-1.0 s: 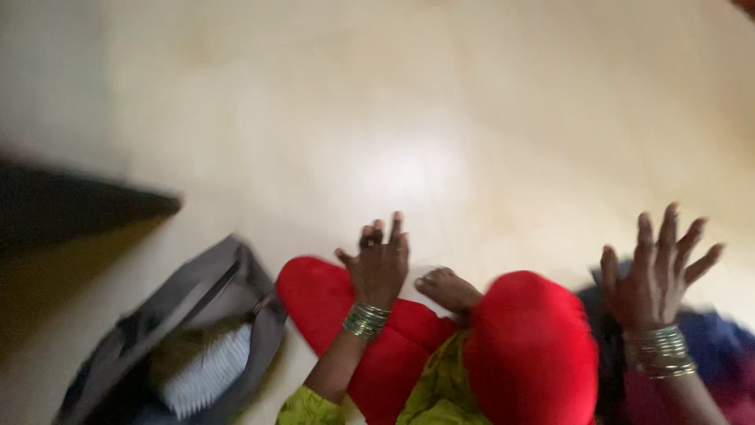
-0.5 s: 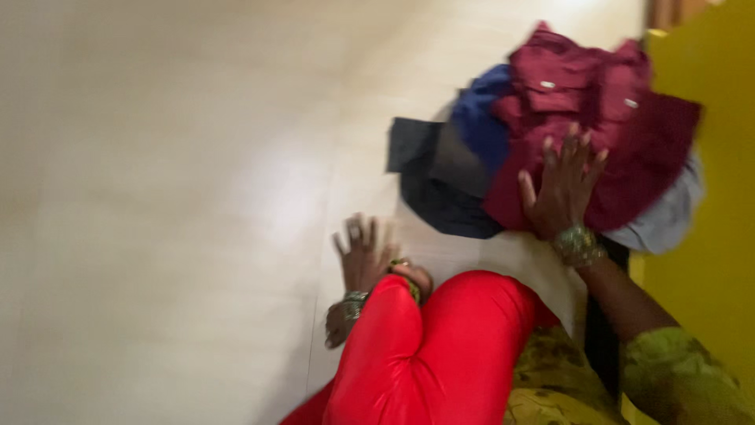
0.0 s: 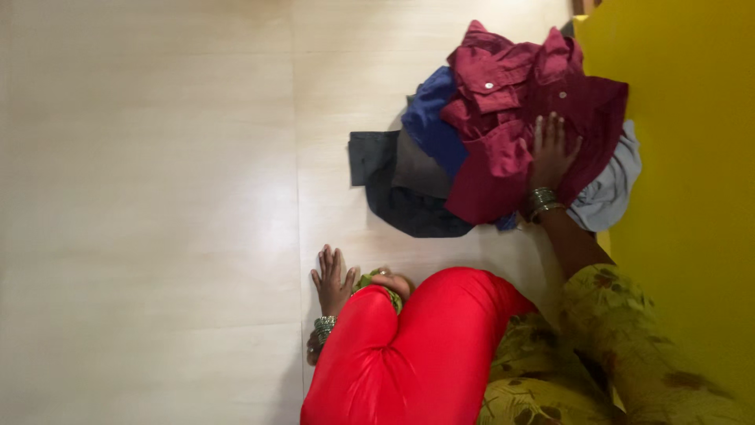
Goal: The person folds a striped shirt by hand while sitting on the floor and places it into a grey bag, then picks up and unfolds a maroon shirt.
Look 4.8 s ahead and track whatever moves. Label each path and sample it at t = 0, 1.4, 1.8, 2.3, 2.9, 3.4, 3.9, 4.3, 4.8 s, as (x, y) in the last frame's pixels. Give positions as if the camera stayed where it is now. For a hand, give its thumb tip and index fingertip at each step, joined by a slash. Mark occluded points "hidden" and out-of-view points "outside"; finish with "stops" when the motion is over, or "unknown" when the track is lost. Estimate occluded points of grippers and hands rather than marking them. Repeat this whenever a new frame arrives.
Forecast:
maroon shirt: (531, 118) (221, 254) (249, 265) (221, 297) (183, 365) (175, 339) (182, 324) (189, 326) (199, 321)
left hand: (354, 268)/(336, 248) (342, 276)/(339, 274) (321, 304)/(330, 316) (178, 351)/(168, 356) (225, 311)/(184, 300) (116, 393)/(129, 378) (128, 386)/(93, 394) (176, 377)/(179, 372) (201, 363)/(196, 348)
right hand: (520, 136)/(544, 114) (267, 258)/(254, 221) (254, 249)/(247, 245) (273, 212)/(258, 230) (197, 282)/(208, 312) (205, 207)/(202, 192) (181, 275)/(170, 278) (183, 234)/(165, 227) (226, 195)/(228, 199)

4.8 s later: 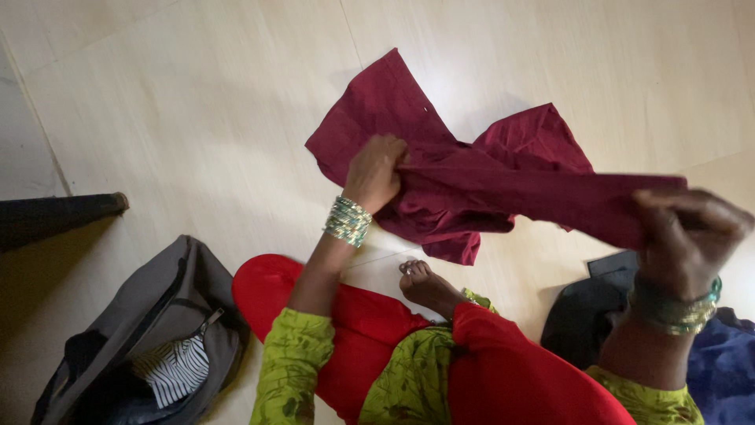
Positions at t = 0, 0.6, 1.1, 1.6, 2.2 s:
maroon shirt: (454, 171) (463, 174) (440, 105) (422, 37) (443, 76)
left hand: (388, 169)/(403, 160) (362, 144)/(357, 125) (314, 99)/(303, 28) outside outside/(243, 4)
right hand: (658, 195)/(650, 197) (630, 227)/(651, 205) (664, 75)/(681, 62) (605, 52)/(614, 39) (663, 3)/outside

